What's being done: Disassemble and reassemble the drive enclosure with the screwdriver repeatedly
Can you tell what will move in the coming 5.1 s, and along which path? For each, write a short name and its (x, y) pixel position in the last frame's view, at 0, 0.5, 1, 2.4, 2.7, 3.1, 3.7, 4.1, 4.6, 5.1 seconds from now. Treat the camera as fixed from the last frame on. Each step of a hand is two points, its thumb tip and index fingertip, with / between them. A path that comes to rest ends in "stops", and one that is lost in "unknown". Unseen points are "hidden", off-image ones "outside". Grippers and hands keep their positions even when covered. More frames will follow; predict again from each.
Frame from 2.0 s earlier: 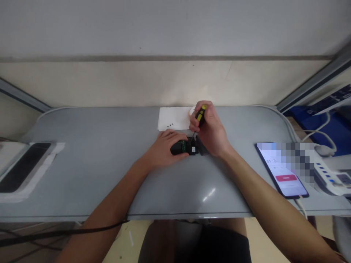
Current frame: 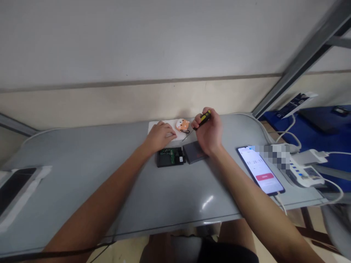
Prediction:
black and yellow screwdriver: (202, 120) (202, 119) (202, 119) (194, 127) (194, 126) (198, 124) (197, 139) (193, 140) (189, 140) (188, 140)
green circuit board: (174, 155) (174, 155) (174, 155) (169, 160) (170, 160) (178, 186) (175, 178) stops
black enclosure base tray: (170, 158) (170, 158) (170, 158) (170, 158) (170, 158) (170, 158) (162, 159) (159, 158) stops
dark gray enclosure cover: (195, 151) (195, 151) (195, 151) (195, 151) (195, 151) (195, 151) (194, 153) (191, 152) (187, 151) (187, 152)
left hand: (177, 135)/(177, 136) (159, 141)/(161, 140) (157, 134)/(159, 136) (172, 165)/(177, 151) (175, 165)/(179, 152) (183, 195)/(188, 181) (158, 157)/(163, 151) (150, 151)/(153, 149) (149, 149)/(152, 148) (149, 149)/(151, 147)
right hand: (212, 105)/(207, 114) (212, 103)/(206, 115) (211, 104)/(206, 115) (197, 110)/(195, 122) (198, 109)/(196, 122) (202, 106)/(198, 120) (190, 145)/(190, 143) (186, 148)/(189, 146) (182, 147)/(186, 144) (182, 146)/(186, 144)

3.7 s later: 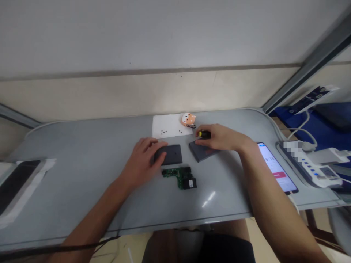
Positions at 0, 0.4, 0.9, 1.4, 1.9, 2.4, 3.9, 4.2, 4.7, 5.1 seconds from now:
black and yellow screwdriver: (205, 134) (199, 136) (195, 136) (194, 136) (195, 135) (195, 135) (188, 139) (187, 139) (187, 142) (186, 143)
black enclosure base tray: (169, 155) (164, 153) (164, 152) (164, 152) (165, 148) (166, 147) (166, 150) (167, 150) (167, 150) (164, 151)
dark gray enclosure cover: (202, 149) (198, 148) (193, 148) (193, 148) (193, 146) (194, 146) (191, 149) (190, 149) stops
left hand: (163, 153)/(168, 147) (155, 146)/(157, 144) (153, 144)/(156, 143) (153, 144)/(155, 142) (154, 142)/(156, 140) (175, 166)/(179, 159) (155, 145)/(150, 155) (156, 145)/(151, 154) (155, 145)/(149, 155) (154, 146)/(148, 156)
right hand: (196, 141)/(196, 139) (192, 144)/(194, 142) (188, 143)/(191, 140) (188, 142)/(192, 140) (187, 142)/(190, 138) (188, 141)/(190, 138) (181, 139)/(182, 139) (182, 140)/(182, 139) (181, 142)/(180, 142) (182, 143)/(181, 143)

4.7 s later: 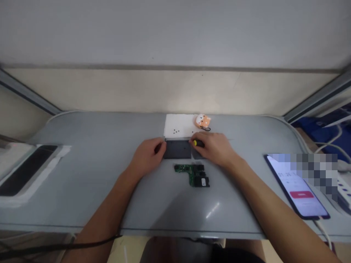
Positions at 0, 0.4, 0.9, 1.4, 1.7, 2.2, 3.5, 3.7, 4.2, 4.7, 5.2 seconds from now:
black and yellow screwdriver: (199, 144) (197, 145) (199, 142) (200, 143) (200, 144) (200, 143) (201, 141) (202, 141) (208, 143) (209, 182) (212, 171)
green circuit board: (196, 175) (196, 175) (196, 175) (196, 175) (196, 175) (196, 175) (196, 175) (196, 175) (196, 175) (194, 175) (188, 166)
dark gray enclosure cover: (201, 153) (199, 152) (200, 151) (200, 152) (201, 152) (200, 152) (202, 150) (202, 151) (207, 153) (211, 148) (211, 148)
left hand: (165, 143)/(158, 153) (165, 144)/(158, 153) (164, 143)/(164, 141) (163, 143)/(165, 142) (163, 143)/(165, 142) (164, 142)/(165, 141) (168, 146)/(167, 141) (166, 147)/(168, 143) (164, 140)/(167, 138) (162, 141)/(163, 140) (162, 141)/(162, 139)
right hand: (193, 143)/(191, 143) (193, 144)/(192, 144) (195, 142)/(192, 142) (194, 143)/(191, 143) (194, 143)/(191, 144) (195, 142)/(193, 142) (195, 141)/(194, 141) (195, 141)/(194, 142) (200, 142)/(199, 143) (195, 192)/(195, 168) (194, 176)/(193, 163)

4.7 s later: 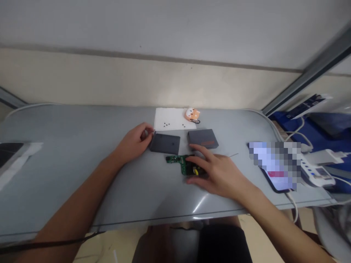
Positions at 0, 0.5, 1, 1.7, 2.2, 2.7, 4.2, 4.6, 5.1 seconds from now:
black and yellow screwdriver: (201, 171) (204, 158) (199, 140) (189, 146) (190, 147) (188, 146) (211, 117) (208, 119) (212, 118)
green circuit board: (186, 164) (181, 153) (181, 134) (173, 142) (173, 143) (172, 145) (174, 145) stops
left hand: (153, 135)/(154, 134) (153, 134)/(154, 133) (153, 138)/(154, 134) (154, 140)/(159, 137) (156, 138)/(159, 137) (156, 140)/(159, 139) (176, 152)/(179, 139) stops
right hand: (189, 181)/(188, 159) (187, 164)/(186, 153) (184, 144)/(184, 137) (178, 150)/(179, 143) (177, 151)/(177, 144) (177, 154)/(178, 145) (217, 101)/(208, 116) (209, 104)/(204, 118) (224, 98)/(209, 117)

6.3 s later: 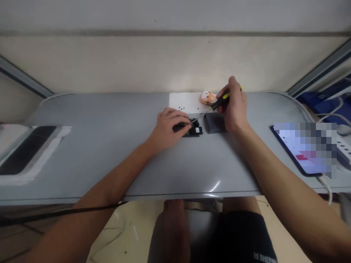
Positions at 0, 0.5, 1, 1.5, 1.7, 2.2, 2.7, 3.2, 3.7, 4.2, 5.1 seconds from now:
black and yellow screwdriver: (223, 100) (224, 99) (221, 100) (217, 104) (217, 105) (217, 104) (218, 103) (217, 104) (216, 105) (204, 97) (206, 94)
left hand: (188, 125)/(188, 127) (186, 124)/(187, 126) (186, 124)/(186, 126) (191, 134)/(194, 121) (190, 134)/(193, 122) (190, 134)/(190, 127) (191, 134)/(192, 120) (190, 135)/(192, 118) (191, 134)/(193, 120) (191, 134)/(189, 128) (191, 133)/(189, 128)
right hand: (234, 72)/(219, 98) (238, 71)/(221, 98) (231, 73)/(217, 100) (218, 80)/(213, 105) (217, 82)/(213, 106) (221, 80)/(214, 105) (219, 81)/(214, 104) (218, 81)/(214, 105) (214, 85)/(212, 107) (196, 77)/(203, 99) (199, 73)/(203, 97)

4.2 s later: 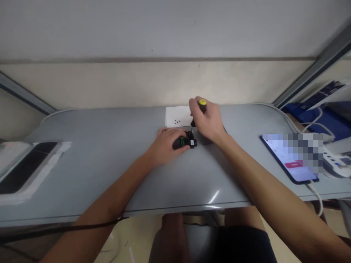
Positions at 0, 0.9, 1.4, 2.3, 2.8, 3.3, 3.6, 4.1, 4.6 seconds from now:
right hand: (190, 97)/(198, 115) (192, 95)/(197, 113) (193, 96)/(197, 115) (198, 97)/(199, 115) (191, 100)/(197, 117) (195, 96)/(198, 115) (199, 94)/(199, 115) (201, 93)/(201, 114) (199, 95)/(199, 114)

